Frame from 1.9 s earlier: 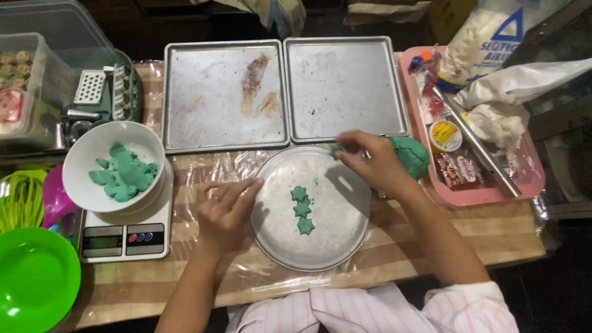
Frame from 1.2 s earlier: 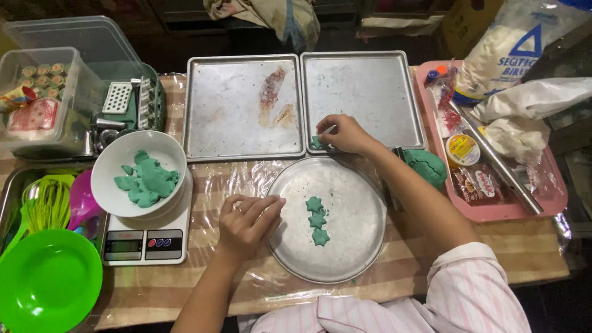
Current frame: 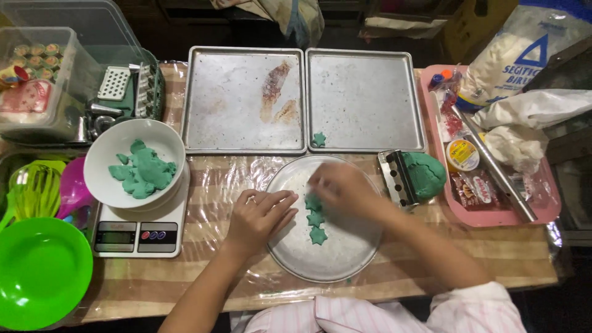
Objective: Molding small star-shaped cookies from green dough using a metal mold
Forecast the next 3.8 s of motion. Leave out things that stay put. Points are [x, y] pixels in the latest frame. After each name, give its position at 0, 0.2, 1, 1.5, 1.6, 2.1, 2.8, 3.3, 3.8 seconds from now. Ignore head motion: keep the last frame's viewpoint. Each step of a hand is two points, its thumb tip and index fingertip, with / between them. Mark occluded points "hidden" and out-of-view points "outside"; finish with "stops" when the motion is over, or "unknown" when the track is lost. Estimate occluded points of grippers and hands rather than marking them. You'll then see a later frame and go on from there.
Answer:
left hand: [292, 205]/[296, 199] [302, 214]/[304, 211] [165, 165]/[163, 153] [304, 207]/[307, 195] [304, 208]/[307, 196] [306, 210]/[307, 199] [311, 215]/[310, 197] [316, 220]/[314, 194] [312, 215]/[311, 207]
right hand: [315, 193]/[313, 191] [309, 216]/[308, 212] [322, 223]/[319, 210] [311, 220]/[316, 194] [311, 219]/[316, 195] [312, 213]/[314, 199] [316, 211]/[318, 198] [325, 200]/[330, 188] [316, 219]/[317, 205]

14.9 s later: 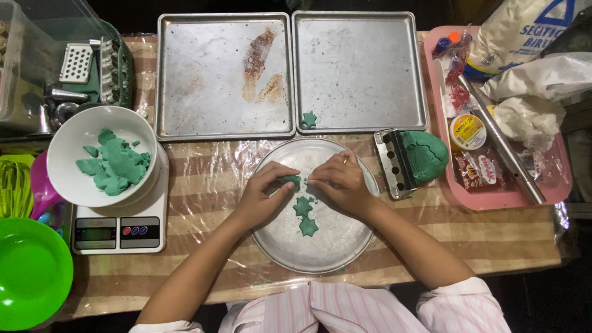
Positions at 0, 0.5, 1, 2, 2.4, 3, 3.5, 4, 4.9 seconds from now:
left hand: [294, 184]/[298, 172] [297, 191]/[295, 174] [290, 181]/[288, 161] [300, 193]/[301, 180] [300, 193]/[300, 180] [298, 189]/[297, 175] stops

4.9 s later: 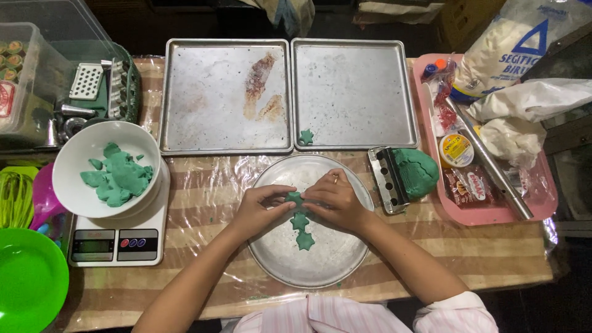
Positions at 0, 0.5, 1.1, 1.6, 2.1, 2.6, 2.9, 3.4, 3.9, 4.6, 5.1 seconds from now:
left hand: [292, 205]/[293, 188] [294, 206]/[294, 190] [295, 204]/[295, 189] [292, 201]/[299, 190] [294, 207]/[294, 183] [294, 207]/[294, 186] [295, 207]/[295, 186] [297, 209]/[296, 193] stops

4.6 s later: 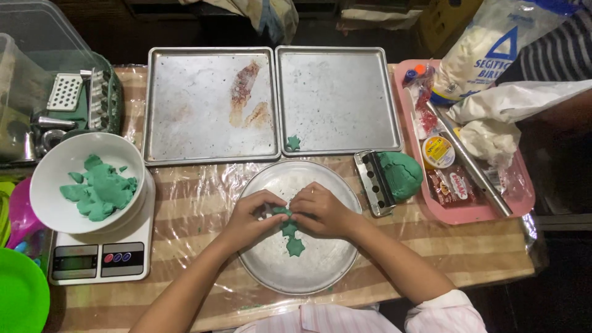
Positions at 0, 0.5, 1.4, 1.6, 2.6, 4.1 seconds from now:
left hand: [287, 216]/[286, 202] [286, 216]/[286, 202] [284, 212]/[282, 200] [284, 212]/[282, 200] [283, 212]/[282, 198] [278, 208]/[278, 192]
right hand: [290, 217]/[289, 215] [291, 217]/[288, 214] [291, 212]/[289, 211] [290, 214]/[289, 211] [294, 205]/[292, 204] [292, 206]/[294, 205]

